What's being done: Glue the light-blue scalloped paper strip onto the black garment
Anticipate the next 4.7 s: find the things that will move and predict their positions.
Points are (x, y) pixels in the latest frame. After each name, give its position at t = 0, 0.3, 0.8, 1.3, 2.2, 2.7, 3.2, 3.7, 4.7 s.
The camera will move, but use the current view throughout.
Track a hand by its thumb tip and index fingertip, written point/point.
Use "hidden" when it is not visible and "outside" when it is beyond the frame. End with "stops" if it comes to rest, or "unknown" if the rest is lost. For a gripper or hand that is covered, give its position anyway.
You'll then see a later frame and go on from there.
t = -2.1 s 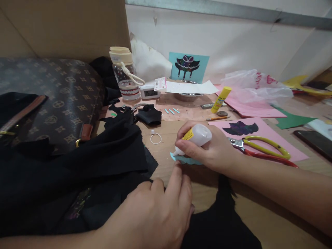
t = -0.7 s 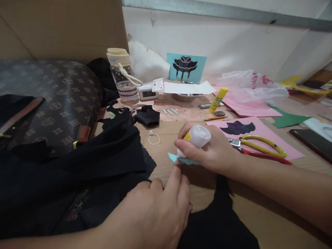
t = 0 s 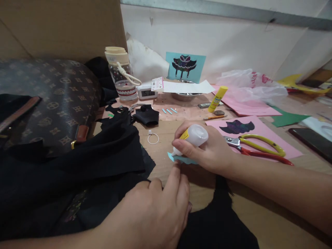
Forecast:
left hand: (179, 205)/(183, 180) (185, 205)/(185, 178) (185, 205)/(185, 177) (186, 205)/(185, 176) (187, 203)/(185, 176) (184, 205)/(185, 177) (181, 203)/(183, 175) (182, 204)/(184, 176) (179, 204)/(186, 177)
right hand: (169, 142)/(178, 148) (169, 140)/(186, 151) (169, 141)/(178, 146) (168, 141)/(182, 148) (169, 141)/(182, 150) (171, 139)/(187, 149) (172, 141)/(183, 148) (174, 140)/(189, 149) (167, 141)/(175, 146)

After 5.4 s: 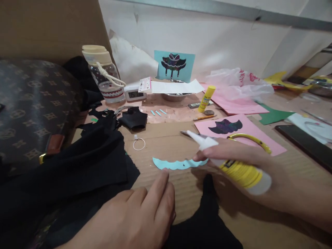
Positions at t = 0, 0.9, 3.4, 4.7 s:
white glue bottle with yellow label: (238, 169) (240, 184) (229, 181) (166, 142)
right hand: (208, 170)/(200, 158) (214, 187)/(216, 176) (210, 179)/(209, 174) (140, 150)/(163, 157)

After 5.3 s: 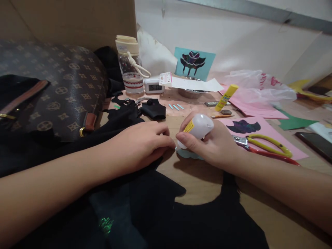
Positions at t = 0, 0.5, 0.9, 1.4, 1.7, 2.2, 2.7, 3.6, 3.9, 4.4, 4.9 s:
white glue bottle with yellow label: (196, 129) (199, 130) (202, 130) (202, 135) (206, 136) (220, 135) (207, 139) (213, 134) (209, 135) (207, 135) (216, 134)
right hand: (173, 135)/(187, 140) (176, 136)/(191, 144) (178, 137)/(191, 142) (176, 140)/(193, 146) (179, 142)/(197, 149) (188, 140)/(200, 146) (180, 146)/(194, 147) (186, 140)/(202, 145) (181, 142)/(203, 141) (181, 140)/(194, 141) (190, 135)/(211, 140)

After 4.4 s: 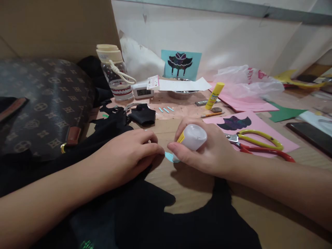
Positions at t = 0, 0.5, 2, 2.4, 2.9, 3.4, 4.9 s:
white glue bottle with yellow label: (190, 139) (197, 138) (199, 137) (191, 141) (194, 141) stops
right hand: (164, 147)/(179, 146) (170, 142)/(193, 145) (171, 142)/(189, 147) (164, 150)/(180, 146) (169, 147)/(184, 149) (166, 150)/(182, 148) (167, 151)/(185, 150)

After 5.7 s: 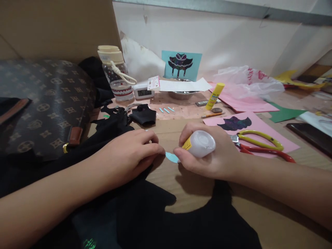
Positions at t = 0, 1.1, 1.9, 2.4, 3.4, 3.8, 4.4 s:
white glue bottle with yellow label: (198, 145) (195, 140) (193, 142) (196, 143) (203, 143) (226, 139) (220, 144)
left hand: (154, 153)/(161, 158) (157, 153)/(163, 157) (158, 153)/(161, 157) (154, 153)/(162, 157) (154, 153)/(164, 157) (156, 154)/(164, 157) (168, 169)/(177, 169)
right hand: (170, 151)/(186, 152) (171, 144)/(188, 148) (169, 150)/(187, 150) (170, 149)/(188, 150) (176, 149)/(193, 150) (200, 140)/(208, 140) (197, 145)/(205, 146)

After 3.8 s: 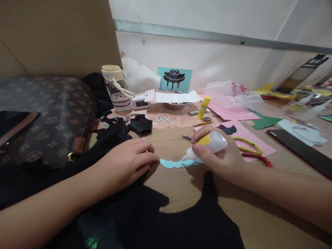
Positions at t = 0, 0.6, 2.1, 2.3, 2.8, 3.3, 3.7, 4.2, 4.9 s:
white glue bottle with yellow label: (207, 145) (203, 149) (199, 148) (194, 149) (197, 149) (194, 149) (196, 148) (196, 149) (202, 150)
left hand: (152, 160)/(159, 163) (162, 173)/(171, 173) (165, 174)/(173, 173) (165, 173)/(173, 170) (165, 173)/(173, 171) stops
right hand: (188, 147)/(194, 146) (185, 151)/(192, 152) (175, 154)/(191, 155) (172, 155)/(189, 156) (176, 153)/(190, 154) (175, 154)/(185, 153) (177, 152)/(189, 152) (175, 154)/(188, 154) (181, 154)/(191, 153)

